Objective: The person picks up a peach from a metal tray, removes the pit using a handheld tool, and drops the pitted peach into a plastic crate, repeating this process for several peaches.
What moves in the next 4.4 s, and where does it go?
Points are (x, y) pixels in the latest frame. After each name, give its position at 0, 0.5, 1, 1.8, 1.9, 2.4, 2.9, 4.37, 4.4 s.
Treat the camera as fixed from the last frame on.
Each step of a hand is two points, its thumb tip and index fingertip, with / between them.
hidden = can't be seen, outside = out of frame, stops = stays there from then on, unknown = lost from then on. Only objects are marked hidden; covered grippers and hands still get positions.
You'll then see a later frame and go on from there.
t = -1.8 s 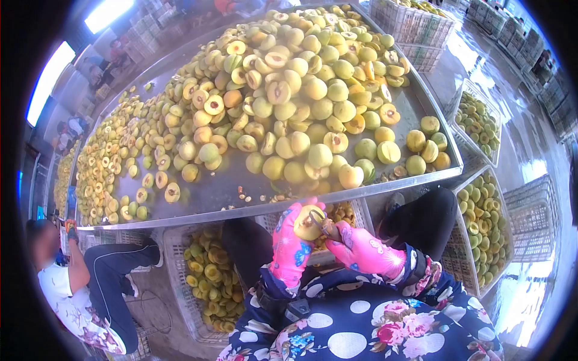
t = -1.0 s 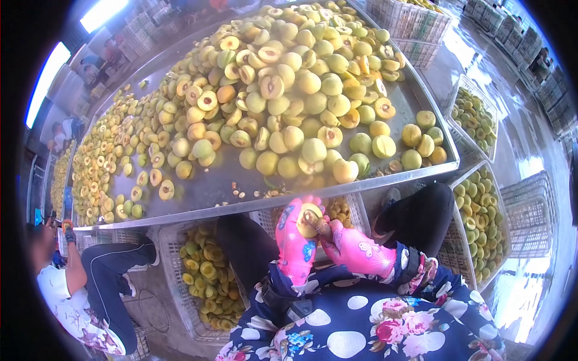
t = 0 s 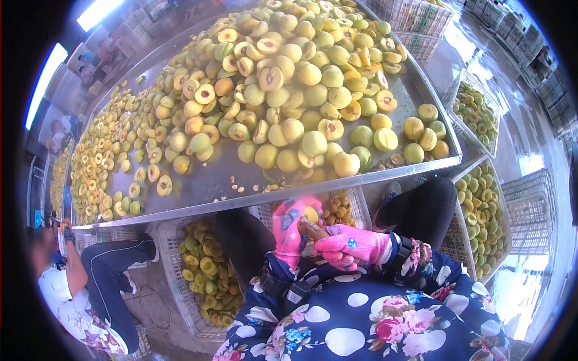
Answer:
wooden-handled pitting tool: (314, 232) (314, 234) (325, 237) (350, 217) (352, 210) (338, 213) (333, 216) (336, 239) (336, 239)
yellow peach half: (288, 160) (288, 160) (288, 160) (312, 156) (305, 165) (315, 204) (318, 211) hidden hidden
left hand: (301, 203)/(311, 201) (294, 205)/(308, 202) (213, 215)/(205, 213) (315, 162)/(306, 141) (309, 172)/(305, 152) (301, 192)/(316, 180) (304, 192)/(317, 184) (216, 219)/(206, 215) (215, 215)/(206, 211)
right hand: (319, 246)/(336, 256) (320, 250)/(320, 260) (330, 251)/(336, 241) (353, 233)/(347, 232) (353, 230)/(346, 229) (340, 232)/(339, 231) (333, 235)/(335, 230) (340, 249)/(347, 245) (339, 249)/(345, 243)

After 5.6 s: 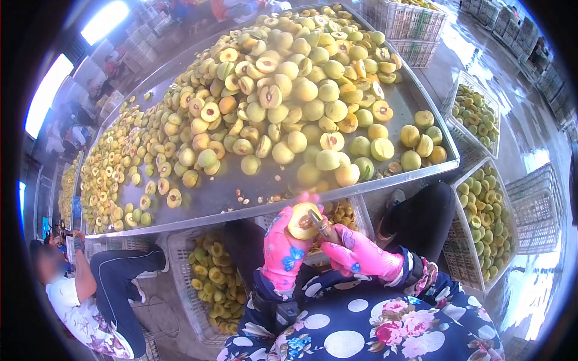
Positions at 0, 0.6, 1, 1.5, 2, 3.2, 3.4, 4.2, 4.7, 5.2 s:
wooden-handled pitting tool: (324, 227) (320, 232) (316, 229) (316, 231) (312, 233) (313, 237) (323, 231) (330, 229) (314, 225) (312, 227)
yellow peach half: (303, 221) (309, 223) (307, 219) (308, 219) (304, 221) (307, 222) (280, 226) hidden hidden hidden
yellow-green peach half: (250, 164) (250, 164) (250, 164) (250, 164) (250, 164) (250, 164) (250, 164) (255, 178) (288, 216) (298, 221)
left hand: (283, 208)/(304, 195) (294, 207)/(306, 200) (291, 205)/(299, 197) (293, 208)/(299, 199) (294, 207)/(298, 201) (291, 210)/(302, 203) (277, 219)/(275, 208) (243, 169)/(257, 168) (271, 198)/(290, 192) (281, 205)/(298, 198)
right hand: (324, 246)/(324, 245) (321, 250)/(322, 243) (314, 247)/(320, 236) (318, 251)/(324, 240) (319, 248)/(320, 240) (319, 250)/(323, 261) (331, 249)/(332, 258) (332, 244)/(334, 246) (316, 245)/(318, 240) (315, 249)/(315, 237)

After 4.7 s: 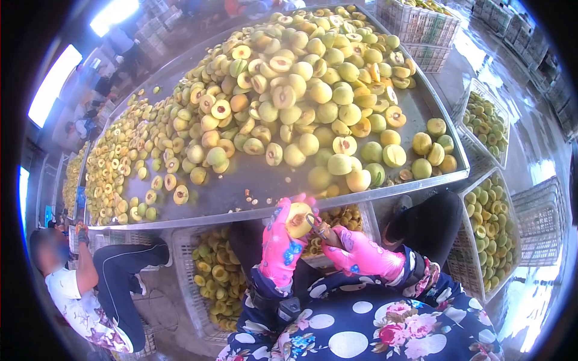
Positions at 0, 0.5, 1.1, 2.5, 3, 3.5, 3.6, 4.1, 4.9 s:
wooden-handled pitting tool: (324, 231) (322, 233) (319, 235) (332, 237) (328, 239) (328, 246) (329, 246) (341, 229) (349, 233)
yellow-green peach half: (299, 220) (309, 227) (309, 226) (314, 230) (322, 230) (324, 233) (324, 232) (265, 232) hidden
yellow-green peach half: (274, 153) (274, 153) (274, 153) (274, 153) (274, 153) (274, 153) (274, 153) (274, 153) (278, 165)
left hand: (282, 202)/(302, 197) (292, 209)/(310, 203) (297, 213)/(310, 206) (299, 211)/(316, 204) (309, 213)/(320, 208) (318, 215)/(328, 216) (316, 214)/(326, 214) (253, 220)/(262, 215) (281, 165)/(276, 160)
right hand: (326, 251)/(328, 246) (324, 254)/(325, 242) (319, 251)/(319, 241) (332, 256)/(337, 255) (329, 259)/(326, 240) (330, 262)/(333, 264) (330, 262)/(332, 270) (349, 249)/(347, 256) (346, 245)/(350, 248)

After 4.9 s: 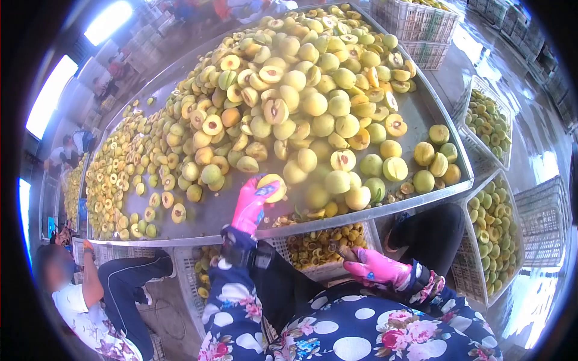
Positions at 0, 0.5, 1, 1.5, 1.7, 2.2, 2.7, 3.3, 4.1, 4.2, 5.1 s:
wooden-handled pitting tool: (348, 254) (326, 256) (328, 261) (326, 256) (325, 262) (320, 269) (325, 265) (345, 257) (326, 267) (324, 266) (320, 266)
yellow-green peach half: (272, 188) (297, 249) (306, 261) (311, 261) (313, 259) (314, 256) (252, 262) hidden hidden hidden hidden
yellow peach half: (294, 171) (294, 171) (294, 171) (294, 171) (294, 171) (294, 171) (294, 171) (292, 166) (281, 242) (283, 247) (305, 264)
left hand: (276, 186)/(271, 179) (276, 230)/(302, 219) (284, 240)/(306, 228) (295, 241)/(312, 231) (301, 239)/(317, 233) (299, 238)/(315, 231) (257, 249)/(251, 241) (310, 172)/(291, 157) (257, 228)/(293, 221) (259, 232)/(295, 225) (292, 243)/(319, 243)
right hand: (345, 266)/(349, 267) (330, 277)/(332, 274) (329, 280)/(332, 277) (334, 267)/(330, 263) (330, 283)/(326, 272) (326, 282)/(333, 294) (330, 284)/(330, 291) (345, 271)/(352, 274) (330, 286)/(325, 281) (329, 285)/(325, 279) (329, 279)/(330, 273)

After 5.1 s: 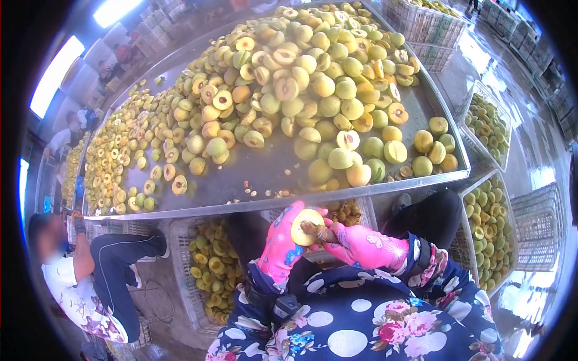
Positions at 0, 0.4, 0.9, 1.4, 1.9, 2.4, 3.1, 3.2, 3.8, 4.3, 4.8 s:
wooden-handled pitting tool: (321, 232) (328, 233) (320, 238) (339, 243) (347, 238) (343, 219) (326, 218) (325, 218) (329, 229) (323, 235) (336, 235)
yellow peach half: (310, 134) (310, 134) (310, 134) (310, 134) (316, 135) (277, 173) (309, 217) (310, 217) (317, 222) (318, 221) (223, 241)
left hand: (295, 204)/(322, 209) (312, 206)/(327, 210) (303, 206)/(315, 202) (221, 226)/(218, 221) (313, 141)/(322, 128) (263, 157)/(284, 152) (292, 193)/(320, 194) (292, 194)/(320, 196) (310, 199)/(327, 209) (304, 204)/(316, 204) (204, 227)/(216, 222)
right hand: (330, 246)/(330, 241) (336, 242)/(342, 246) (327, 246)/(332, 262) (338, 253)/(346, 252) (348, 249)/(357, 247) (345, 235)/(348, 237) (334, 239)/(336, 230) (334, 238)/(338, 230) (337, 243)/(343, 241) (332, 246)/(333, 264) (338, 245)/(346, 247)

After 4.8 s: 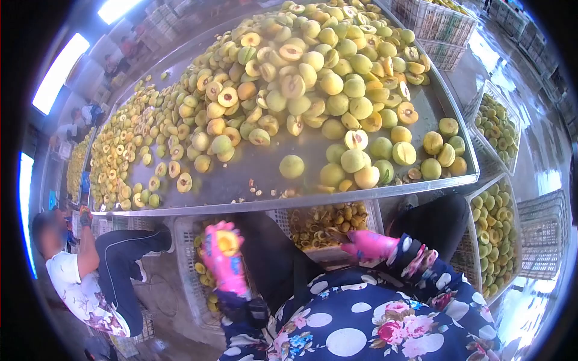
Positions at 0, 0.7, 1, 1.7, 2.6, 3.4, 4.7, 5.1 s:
wooden-handled pitting tool: (341, 237) (352, 230) (336, 220) (327, 203) (323, 227) (325, 241) (320, 240) (324, 236)
green peach half: (292, 166) (299, 165) (296, 196) (317, 223) (307, 226) (317, 231) (314, 228) (277, 226)
left hand: (208, 227)/(219, 222) (292, 161)/(301, 155) (274, 182)/(298, 174) (313, 207)/(317, 198) (291, 208)/(308, 198) (312, 215)/(324, 216) (303, 209)/(317, 210) (259, 214)/(268, 206)
right hand: (343, 247)/(351, 250) (353, 241)/(356, 241) (337, 239)/(339, 234) (318, 219)/(327, 211) (328, 249)/(333, 238) (334, 254)/(339, 253) (325, 251)/(337, 264) (331, 253)/(332, 262)

